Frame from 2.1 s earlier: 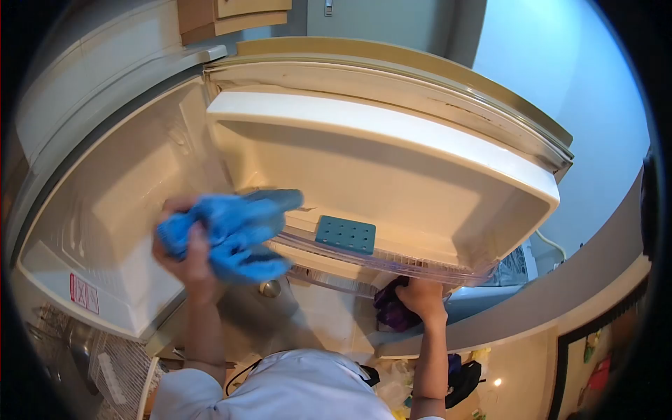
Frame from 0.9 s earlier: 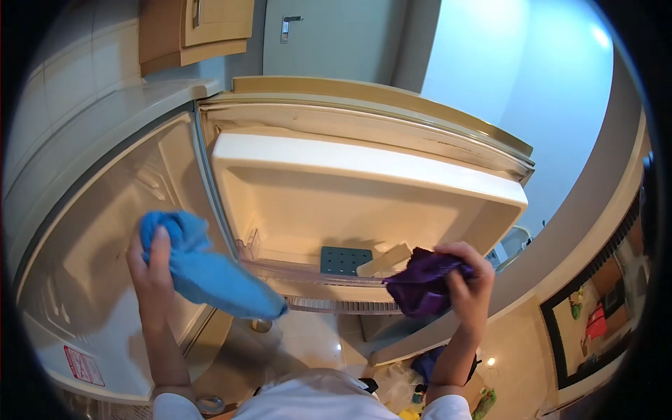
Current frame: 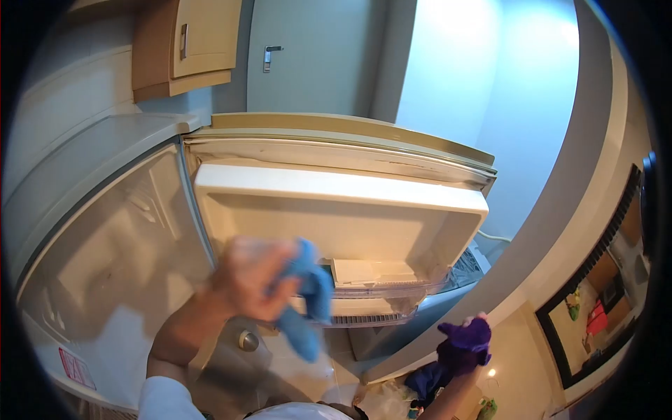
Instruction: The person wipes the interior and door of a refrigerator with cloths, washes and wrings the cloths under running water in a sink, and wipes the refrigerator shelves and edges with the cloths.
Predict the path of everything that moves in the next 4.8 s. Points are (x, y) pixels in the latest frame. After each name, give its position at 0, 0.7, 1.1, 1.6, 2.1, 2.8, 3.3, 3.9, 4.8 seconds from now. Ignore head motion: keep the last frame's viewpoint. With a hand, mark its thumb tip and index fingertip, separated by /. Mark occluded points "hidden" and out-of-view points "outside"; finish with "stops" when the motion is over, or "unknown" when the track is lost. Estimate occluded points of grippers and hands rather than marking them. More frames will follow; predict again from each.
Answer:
blue cloth: (303, 294) (458, 214) (442, 313) (401, 308) (455, 272) (428, 359) (275, 327) (272, 272) (272, 269)
purple cloth: (464, 344) (456, 258) (426, 318) (484, 212) (416, 341) (409, 338) (402, 336) (287, 215) (284, 214)
freezer door with clear shelves: (336, 223) (394, 237) (414, 238) (380, 232) (334, 217) (334, 217) (334, 217) (327, 213) (325, 215)
left hand: (286, 268)/(291, 248) (492, 197)/(497, 190) (439, 296)/(433, 294) (395, 292)/(387, 290) (452, 248)/(448, 237) (439, 337)/(434, 328) (270, 324)/(247, 318) (275, 273)/(269, 263) (272, 273)/(260, 266)
right hand: (481, 319)/(477, 314) (464, 246)/(463, 236) (432, 301)/(434, 291) (472, 233)/(489, 214) (416, 335)/(414, 327) (417, 345)/(411, 339) (411, 323)/(404, 309) (318, 241)/(298, 233) (301, 233)/(281, 222)

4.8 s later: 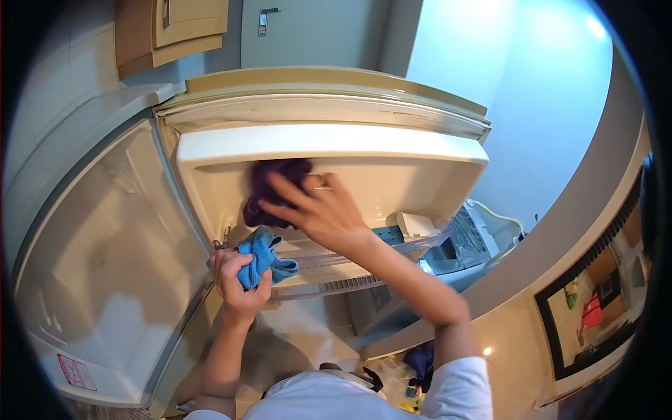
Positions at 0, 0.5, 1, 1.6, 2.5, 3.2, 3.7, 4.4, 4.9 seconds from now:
blue cloth: (262, 258) (274, 266) (252, 325) outside hidden hidden hidden hidden hidden
purple cloth: (275, 191) (456, 196) (241, 229) outside hidden hidden hidden hidden hidden
freezer door with clear shelves: (326, 189) (331, 194) (332, 187) (275, 227) stops
left hand: (263, 261)/(247, 256) (272, 264)/(260, 261) (236, 323)/(218, 318) outside unknown
right hand: (296, 213)/(272, 200) (459, 187)/(456, 176) (243, 231)/(252, 210) outside unknown

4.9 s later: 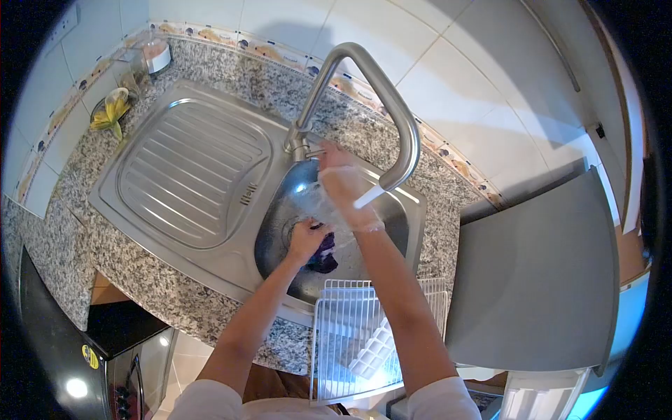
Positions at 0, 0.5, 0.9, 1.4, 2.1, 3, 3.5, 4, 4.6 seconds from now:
purple cloth: (322, 252) (320, 243) (310, 242) (321, 229) (334, 217) (324, 226) (335, 228) (316, 238) (321, 217)
left hand: (327, 223)/(323, 225) (305, 205)/(323, 206) (309, 216)/(321, 214) (314, 229)/(325, 231) (322, 213)/(313, 208) (315, 201)/(324, 212) (317, 205)/(321, 208) (313, 199)/(320, 216) (305, 233)/(300, 220)
right hand: (320, 162)/(323, 146) (314, 214)/(326, 216) (308, 219)/(313, 224) (294, 240)/(305, 239) (354, 187)/(357, 178) (330, 206)/(332, 212) (342, 215)/(341, 206) (310, 222)/(320, 221) (342, 199)/(338, 196)

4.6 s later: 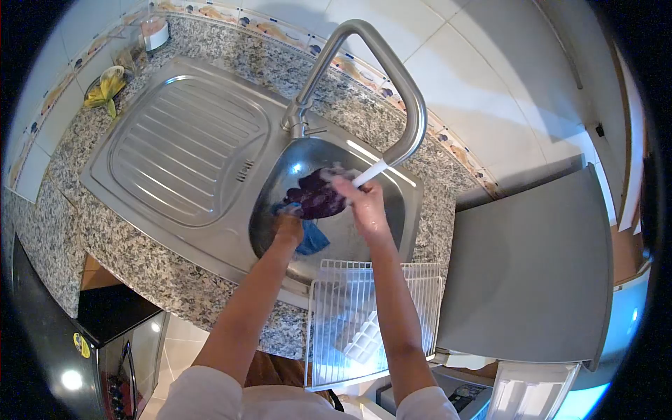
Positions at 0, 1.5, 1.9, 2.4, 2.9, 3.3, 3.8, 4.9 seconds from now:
blue cloth: (304, 233) (310, 192) (325, 205) (309, 202) (313, 211) (315, 213) (321, 211) (324, 222)
purple cloth: (319, 194) hidden (344, 216) (312, 207) (280, 197) stops
left hand: (300, 213)/(295, 200) (306, 178)/(318, 182) (299, 172)/(301, 179) (294, 176)/(306, 187) (296, 176)/(313, 190) (318, 183)/(325, 196) (324, 195)/(327, 208) (297, 206)/(290, 189)
right hand: (343, 176)/(338, 173) (314, 196)/(323, 194) (349, 185)/(343, 182) (333, 194)/(336, 193) (310, 203)/(318, 201) (332, 211)/(336, 204) (331, 209)/(344, 202) (346, 177)/(338, 186)

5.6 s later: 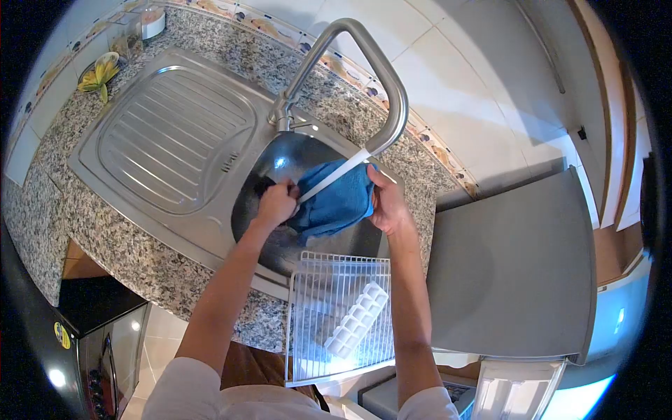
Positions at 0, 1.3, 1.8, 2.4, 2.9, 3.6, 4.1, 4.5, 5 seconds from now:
blue cloth: (334, 197) (299, 202) (308, 200) (302, 208) (304, 202) (343, 209) (372, 218) (349, 194) (337, 191)
purple cloth: (267, 188) hidden (290, 221) (297, 203) (302, 187) (349, 194) (396, 214) (379, 213) (359, 212)
left hand: (296, 191)/(291, 185) (295, 174)/(294, 178) (302, 178)/(303, 186) (304, 179)/(300, 191) (299, 149)/(291, 146) (322, 168)/(312, 173) (389, 212)/(388, 202) (345, 173)/(352, 178) (353, 182)/(347, 181)
right hand: (369, 163)/(355, 163) (319, 186)/(309, 197) (323, 180)/(317, 177) (305, 199)/(304, 191) (320, 179)/(322, 192) (359, 193)/(363, 188) (347, 193)/(345, 180) (352, 184)/(361, 183) (370, 196)/(359, 194)

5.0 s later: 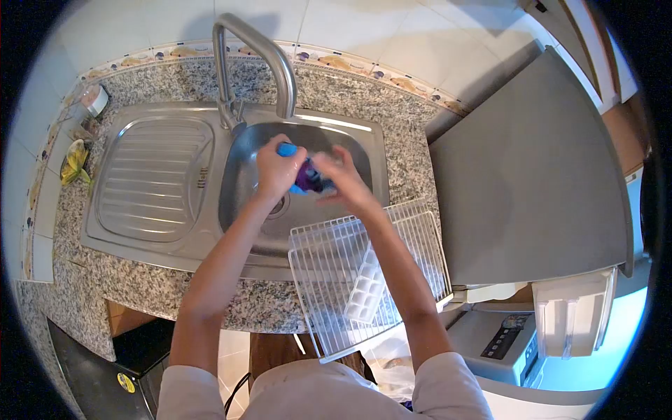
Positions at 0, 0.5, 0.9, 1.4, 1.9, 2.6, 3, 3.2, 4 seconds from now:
blue cloth: (292, 163) (374, 110) (355, 140) (336, 171) (321, 196) (326, 179) (505, 306) (539, 348) (562, 302)
purple cloth: (308, 175) (332, 130) (331, 157) (330, 185) (330, 206) (316, 205) (445, 275) (496, 302) (566, 337)
left hand: (303, 148)/(298, 149) (322, 93)/(333, 102) (306, 140)/(319, 141) (308, 155)/(323, 157) (328, 158)/(342, 156) (323, 154)/(318, 149) (505, 303)/(502, 275) (543, 346)/(550, 325) (571, 287)/(572, 287)
right hand: (320, 155)/(318, 157) (357, 92)/(361, 104) (305, 175)/(309, 169) (313, 195)/(319, 189) (334, 165)/(344, 170) (351, 170)/(364, 155) (514, 317)/(516, 299) (538, 361)/(540, 341) (571, 343)/(574, 330)

